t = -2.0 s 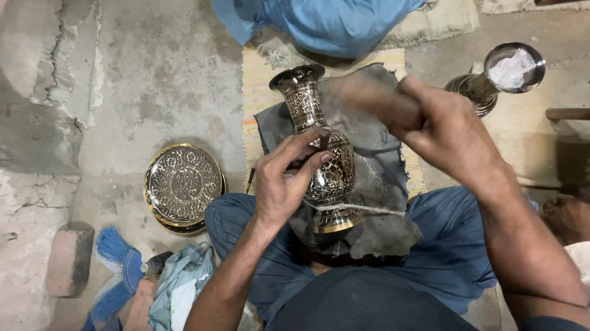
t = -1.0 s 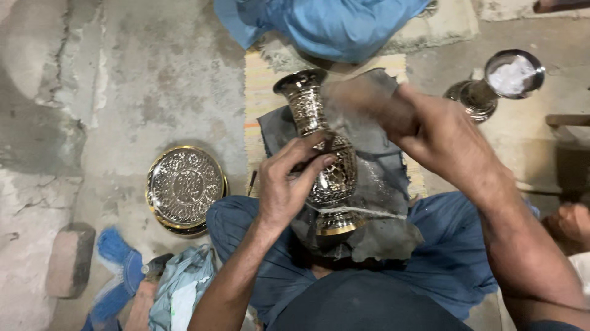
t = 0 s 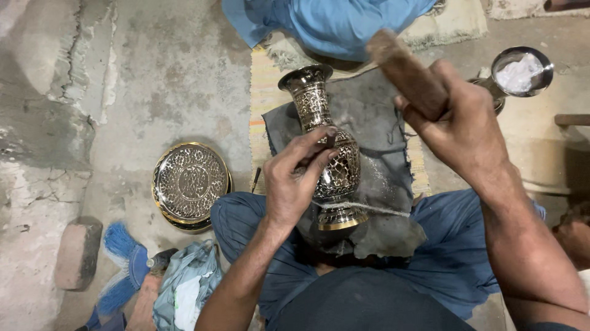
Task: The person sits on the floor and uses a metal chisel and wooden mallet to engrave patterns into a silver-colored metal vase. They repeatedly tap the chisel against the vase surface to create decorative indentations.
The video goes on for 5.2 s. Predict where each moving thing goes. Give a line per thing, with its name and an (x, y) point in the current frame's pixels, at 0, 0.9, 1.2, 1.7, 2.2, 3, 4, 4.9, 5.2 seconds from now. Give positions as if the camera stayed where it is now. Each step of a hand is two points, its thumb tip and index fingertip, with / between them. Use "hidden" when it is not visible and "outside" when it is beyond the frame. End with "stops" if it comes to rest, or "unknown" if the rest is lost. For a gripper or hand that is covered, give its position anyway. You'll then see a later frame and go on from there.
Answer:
wooden mallet stick: (417, 85) (400, 117) (399, 102) (405, 59) (404, 72) (401, 111) (400, 99) stops
small metal chisel: (329, 141) (329, 135) (327, 131) (331, 131) (330, 131) (329, 134) (334, 133) (333, 129) (337, 129)
left hand: (331, 155)/(326, 129) (332, 151)/(327, 125) (334, 146)/(324, 123) (335, 146)/(327, 121) (336, 148)/(325, 124) (333, 147)/(323, 122) (335, 151)/(328, 126) (336, 146)/(329, 118) (340, 145)/(334, 116)
right hand: (406, 112)/(424, 95) (407, 132)/(412, 110) (403, 111)/(403, 85) (394, 95)/(401, 77) (397, 109)/(408, 95) (403, 116)/(402, 95) (402, 121)/(407, 105) (407, 110)/(416, 89) (403, 123)/(408, 103)

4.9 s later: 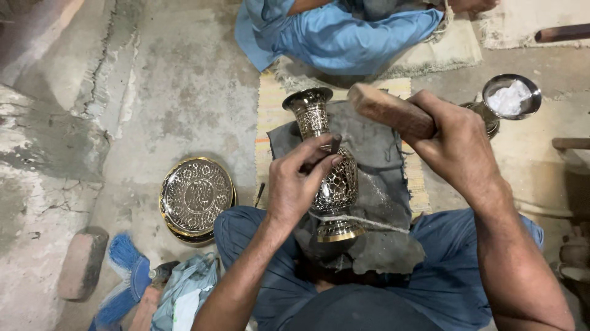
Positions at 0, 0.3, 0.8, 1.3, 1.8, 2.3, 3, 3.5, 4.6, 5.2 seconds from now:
wooden mallet stick: (404, 117) (402, 119) (400, 114) (393, 113) (403, 115) (397, 118) (391, 118) (389, 109) (400, 122) (388, 135)
small metal chisel: (334, 147) (337, 147) (337, 146) (327, 145) (327, 145) (329, 144) (331, 144) (332, 143) (331, 145) (310, 185)
left hand: (336, 163)/(329, 137) (340, 162)/(335, 134) (340, 162)/(334, 138) (334, 157)/(324, 139) (335, 157)/(324, 136) (335, 157)/(326, 137) (335, 158)/(327, 134) (338, 159)/(329, 135) (336, 157)/(331, 133) (328, 192)/(308, 173)
right hand: (404, 130)/(412, 111) (401, 143)/(405, 124) (400, 145)/(408, 126) (397, 124)/(403, 108) (396, 121)/(393, 98) (392, 124)/(393, 107) (390, 129)/(392, 111) (393, 132)/(386, 104) (396, 128)/(397, 111) (392, 147)/(389, 121)

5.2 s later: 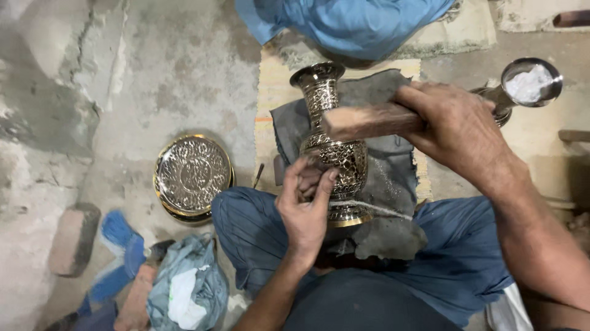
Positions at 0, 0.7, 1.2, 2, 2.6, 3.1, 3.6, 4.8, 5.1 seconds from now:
wooden mallet stick: (398, 118) (411, 93) (409, 110) (399, 118) (420, 117) (416, 119) (393, 129) (408, 115) (387, 119)
small metal chisel: (313, 167) (311, 193) (313, 188) (311, 186) (312, 188) (311, 192) (313, 187) (308, 194) (308, 187)
left hand: (332, 175)/(312, 154) (331, 176)/(322, 167) (333, 175)/(318, 170) (330, 175)/(317, 169) (332, 179)/(314, 168) (332, 177)/(318, 165) stops
right hand: (401, 130)/(400, 102) (383, 118)/(364, 97) (388, 131)/(381, 102) (393, 126)/(387, 107) (405, 132)/(388, 110) (394, 138)/(389, 110) (393, 140)/(390, 113) (390, 135)/(369, 105) (380, 131)/(374, 107)

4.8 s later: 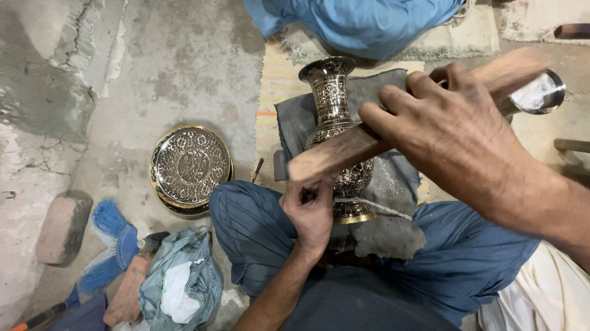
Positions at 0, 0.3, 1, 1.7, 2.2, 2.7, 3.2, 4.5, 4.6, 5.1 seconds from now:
wooden mallet stick: (417, 115) (395, 118) (434, 104) (443, 118) (404, 106) (380, 135) (401, 143) (431, 152) (417, 161) (426, 163)
small metal chisel: (310, 190) (311, 183) (319, 196) (324, 198) (286, 164) (300, 118) (341, 155) (348, 159) stops
left hand: (333, 170)/(320, 165) (333, 168)/(323, 164) (343, 178)/(324, 170) (349, 180)/(332, 173) (299, 156)/(285, 150) (299, 115)/(291, 105) (338, 170)/(343, 146) (342, 176)/(352, 153) stops
right hand: (396, 134)/(378, 103) (387, 129)/(382, 105) (419, 130)/(387, 96) (437, 133)/(401, 104) (387, 135)/(393, 99) (355, 153)/(358, 124) (405, 159)/(413, 128) (412, 162)/(431, 145) (416, 165)/(429, 147) (420, 169)/(432, 149)

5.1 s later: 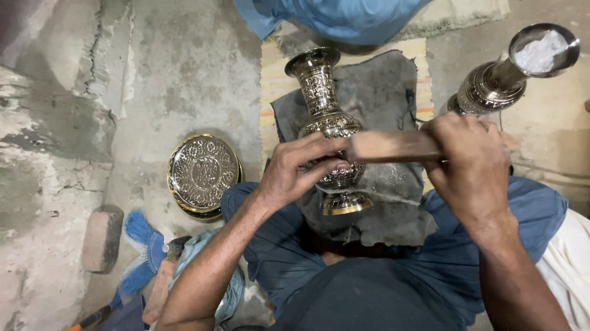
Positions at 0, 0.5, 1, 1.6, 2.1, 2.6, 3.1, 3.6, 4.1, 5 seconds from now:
wooden mallet stick: (426, 145) (421, 145) (415, 146) (421, 161) (414, 185) (422, 185) (434, 131) (426, 137) (436, 134) (441, 129)
small metal chisel: (342, 154) (346, 154) (346, 155) (337, 169) (355, 175) (338, 168) (347, 157) (345, 154) (349, 151) (355, 151)
left hand: (340, 167)/(346, 139) (339, 170)/(347, 145) (337, 173)/(346, 148) (334, 177)/(346, 150) (342, 184)/(361, 164) (339, 179)/(349, 165) (344, 171)/(341, 150) (346, 167)/(344, 141) (347, 168)/(347, 141) (352, 170)/(356, 142)
right hand: (421, 152)/(429, 130) (416, 156)/(427, 132) (408, 159)/(423, 139) (422, 165)/(431, 142) (413, 177)/(424, 168) (425, 169)/(434, 161) (431, 139)/(432, 110) (424, 135)/(436, 124) (429, 143)/(437, 123) (430, 138)/(444, 125)

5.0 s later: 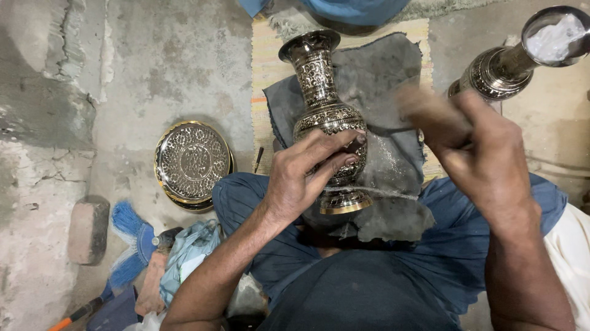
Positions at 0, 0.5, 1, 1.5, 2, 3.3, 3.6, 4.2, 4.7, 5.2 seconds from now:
wooden mallet stick: (444, 121) (438, 136) (437, 136) (437, 147) (434, 164) (422, 88) (427, 97) (437, 105) (429, 106) (415, 104)
small metal chisel: (353, 144) (346, 149) (348, 147) (363, 146) (367, 161) (336, 141) (336, 141) (332, 145) (339, 143) (345, 136)
left hand: (349, 164)/(355, 135) (351, 162)/(351, 137) (349, 162)/(349, 134) (357, 167)/(364, 139) (353, 173)/(372, 148) (343, 153)/(334, 131) (340, 152)/(333, 132) (341, 153)/(335, 129) (346, 152)/(338, 130) (347, 155)/(341, 132)
right hand: (432, 130)/(448, 117) (438, 146)/(442, 121) (431, 142)/(442, 119) (437, 153)/(449, 135) (428, 167)/(437, 149) (416, 97)/(428, 73) (426, 107)/(439, 84) (423, 112)/(429, 85) (423, 112)/(435, 85) (419, 118)/(425, 99)

